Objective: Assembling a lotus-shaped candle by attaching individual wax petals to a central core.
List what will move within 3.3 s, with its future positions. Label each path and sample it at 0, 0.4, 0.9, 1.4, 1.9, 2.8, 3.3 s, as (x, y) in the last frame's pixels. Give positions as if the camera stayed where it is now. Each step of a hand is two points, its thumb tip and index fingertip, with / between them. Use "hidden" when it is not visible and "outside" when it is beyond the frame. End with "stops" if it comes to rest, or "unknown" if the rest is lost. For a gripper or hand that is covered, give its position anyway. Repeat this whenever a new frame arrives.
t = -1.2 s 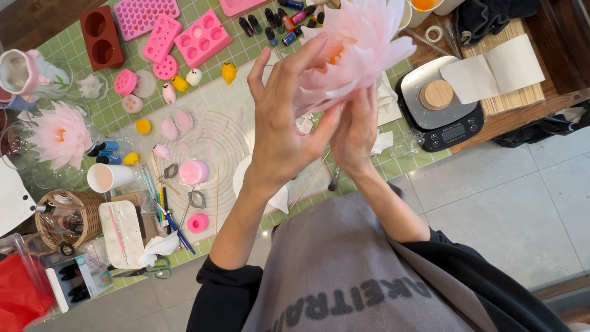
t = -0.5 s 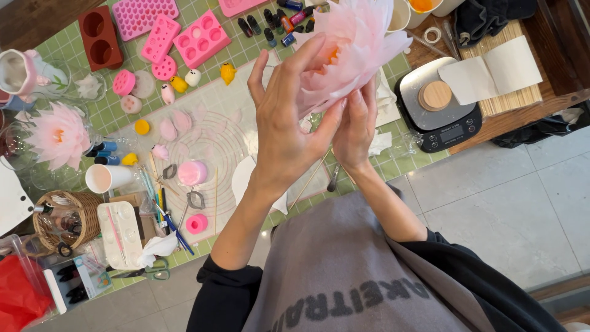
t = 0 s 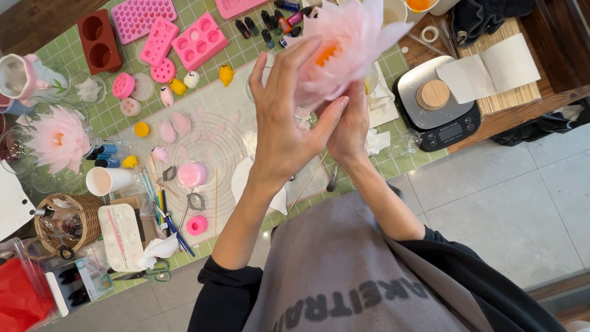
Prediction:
pink wax lotus flower: (343, 51) (349, 48) (353, 47) (350, 47) (349, 52) (340, 67) (349, 69)
left hand: (340, 104)/(315, 47) (338, 98)/(329, 73) (340, 94)/(330, 80) (331, 91)/(326, 84) (337, 98)/(320, 84) (331, 112)/(319, 92) (314, 82)/(303, 67)
right hand: (358, 82)/(342, 55) (360, 82)/(348, 54) (365, 80)/(365, 56) (359, 82)/(362, 60) (360, 82)/(364, 57) (369, 78)/(337, 56) (383, 77)/(347, 58)

